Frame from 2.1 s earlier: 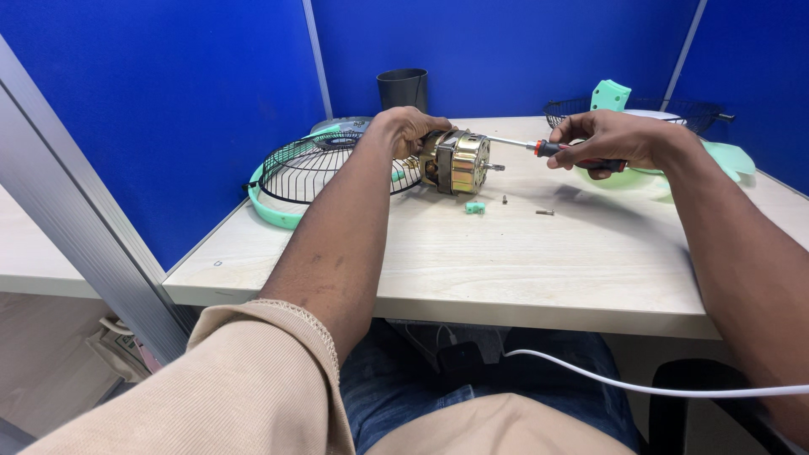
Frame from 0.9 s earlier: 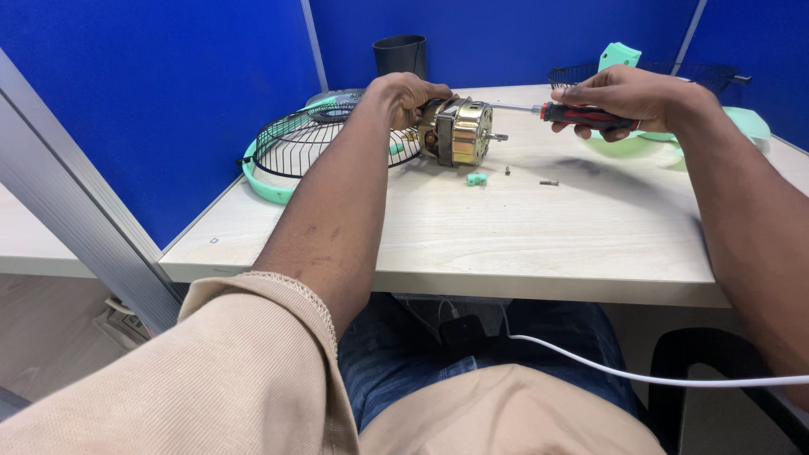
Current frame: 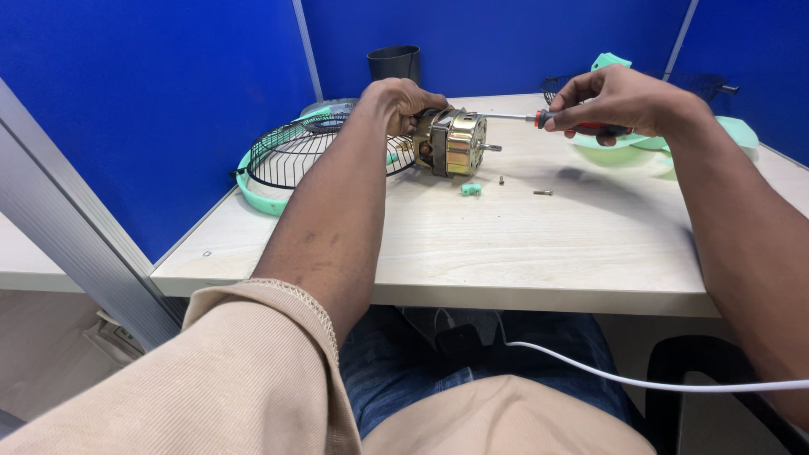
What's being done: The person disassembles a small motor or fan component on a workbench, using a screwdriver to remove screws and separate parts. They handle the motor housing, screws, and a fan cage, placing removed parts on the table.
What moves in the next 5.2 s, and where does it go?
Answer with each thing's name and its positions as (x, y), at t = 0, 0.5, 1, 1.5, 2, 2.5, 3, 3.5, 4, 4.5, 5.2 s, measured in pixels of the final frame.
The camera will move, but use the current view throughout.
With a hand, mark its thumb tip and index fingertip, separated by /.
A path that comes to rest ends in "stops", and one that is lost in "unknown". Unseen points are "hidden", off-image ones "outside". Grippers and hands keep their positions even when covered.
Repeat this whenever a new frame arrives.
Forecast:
left hand: (448, 99)/(440, 119) (446, 100)/(438, 114) (441, 110)/(443, 108) (450, 105)/(449, 101) (443, 105)/(450, 99) (445, 103)/(448, 99) (450, 102)/(447, 102) (447, 104)/(443, 106) (454, 101)/(449, 96) (455, 104)/(448, 90) (446, 103)/(452, 100)

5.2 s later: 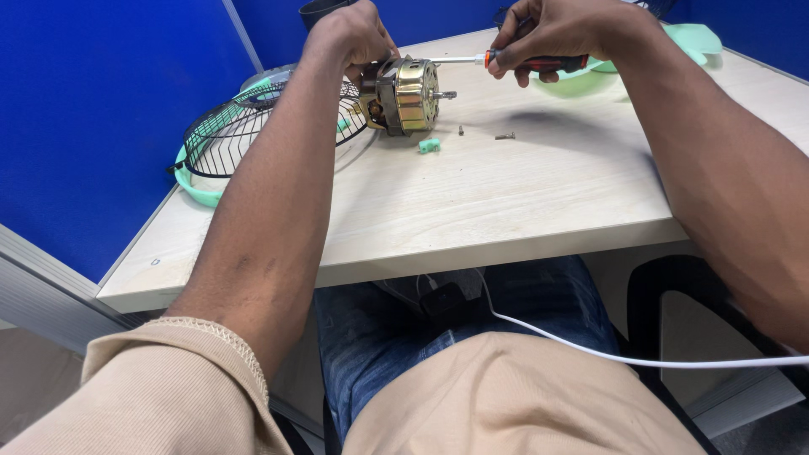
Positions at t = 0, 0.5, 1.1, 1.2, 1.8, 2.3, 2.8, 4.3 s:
left hand: (385, 58)/(391, 54) (385, 55)/(390, 53) (404, 44)/(397, 53) (400, 32)/(394, 58) (395, 41)/(395, 57) (393, 44)/(397, 58) (391, 41)/(395, 58) (376, 36)/(393, 62)
right hand: (498, 75)/(509, 56) (493, 73)/(505, 69) (488, 74)/(507, 66) (487, 74)/(508, 67) (484, 68)/(508, 69) (482, 65)/(507, 69) (485, 80)/(509, 68) (475, 75)/(498, 73)

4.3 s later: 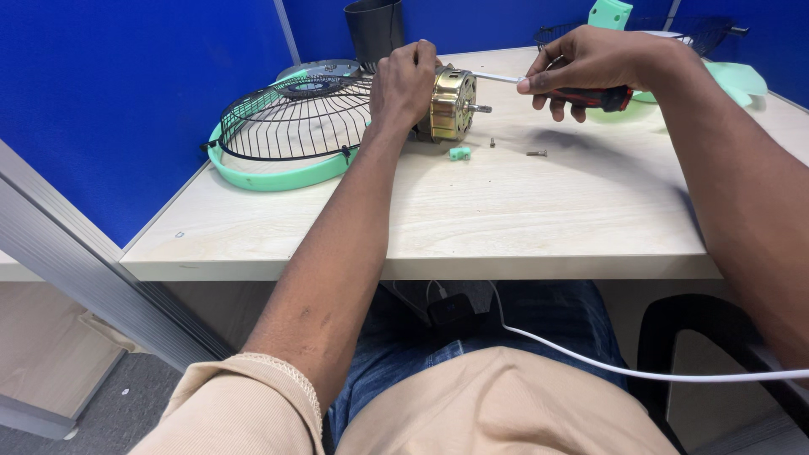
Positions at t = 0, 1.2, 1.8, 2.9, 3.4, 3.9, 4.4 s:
brass-coloured metal fan motor: (445, 105) (456, 95) (468, 80) (458, 77) (465, 77) (448, 60) (451, 61)
red and black screwdriver: (551, 88) (559, 107) (551, 105) hidden hidden (591, 112) (591, 112)
left hand: (424, 43)/(436, 70) (479, 81)/(414, 41) (468, 48)/(455, 77) (437, 45)/(448, 71) (442, 46)/(452, 71) (410, 50)/(452, 52) (409, 48)/(452, 51)
right hand: (520, 91)/(541, 91) (537, 115)/(553, 102) (534, 111)/(551, 101) (505, 112)/(495, 99) (500, 113)/(498, 101) (484, 92)/(481, 74) (494, 80)/(494, 79)

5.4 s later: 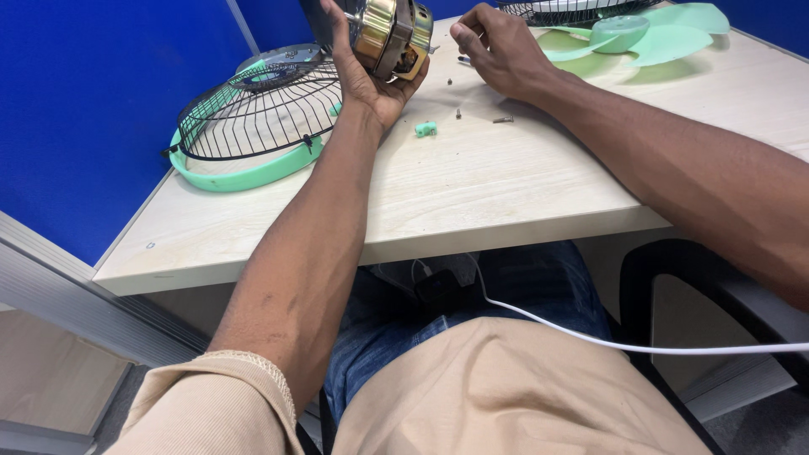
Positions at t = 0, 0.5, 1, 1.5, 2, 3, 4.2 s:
brass-coloured metal fan motor: (391, 38) (398, 38) (397, 39) (399, 43) (401, 47) (404, 44) (436, 53)
left hand: (331, 20)/(383, 25) (339, 13)/(406, 18) (341, 17)/(403, 23) (360, 23)/(403, 29) (369, 22)/(411, 29) (404, 27)/(384, 26) (468, 86)/(391, 7)
right hand: (453, 29)/(464, 33) (438, 31)/(446, 20) (433, 33)/(439, 22) (434, 39)/(442, 25) (435, 45)/(444, 31) (438, 54)/(446, 40) (438, 44)/(442, 32)

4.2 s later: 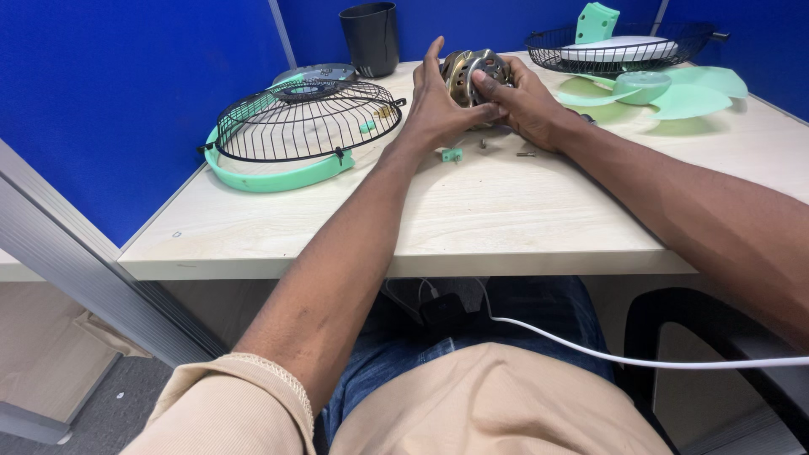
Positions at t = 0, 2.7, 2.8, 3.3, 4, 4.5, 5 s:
brass-coloured metal fan motor: (475, 83) (468, 92) (467, 92) (470, 92) (464, 102) (461, 96) (513, 52)
black wire fan grille with round hub: (307, 120) hidden hidden hidden (233, 49) (302, 100) (315, 110)
right hand: (480, 75)/(483, 64) (484, 69)/(497, 72) (484, 70)/(497, 73) (485, 70)/(497, 74) (458, 126)/(483, 66) (446, 112)/(481, 61) (541, 24)/(526, 44)

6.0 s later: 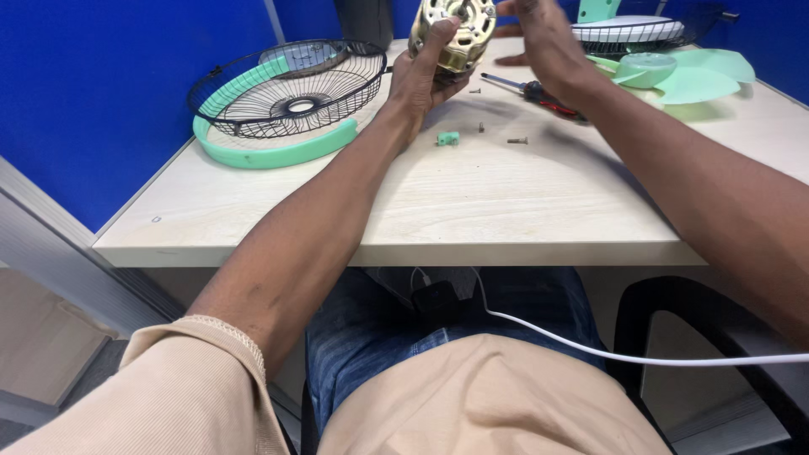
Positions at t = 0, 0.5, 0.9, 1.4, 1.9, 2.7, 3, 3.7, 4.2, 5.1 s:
brass-coloured metal fan motor: (454, 32) (471, 51) (460, 57) (454, 53) (452, 55) (454, 47) (457, 46) (453, 47) (452, 44) (450, 38)
mint green fan blade: (648, 71) (638, 68) (617, 80) (614, 65) (517, 12) (598, 10) (600, 16) (596, 45) stops
left hand: (449, 35)/(453, 47) (463, 52)/(460, 68) (467, 63)/(459, 64) (453, 46)/(448, 62) (457, 48)/(449, 64) (419, 28)/(454, 41) (422, 33)/(450, 46) (414, 29)/(452, 49) (398, 45)/(438, 51) (419, 32)/(443, 47)
right hand: outside (596, 63)/(644, 39) (577, 79)/(615, 70) (596, 44)/(625, 76) outside outside/(610, 11) (673, 23)/(695, 21) unknown

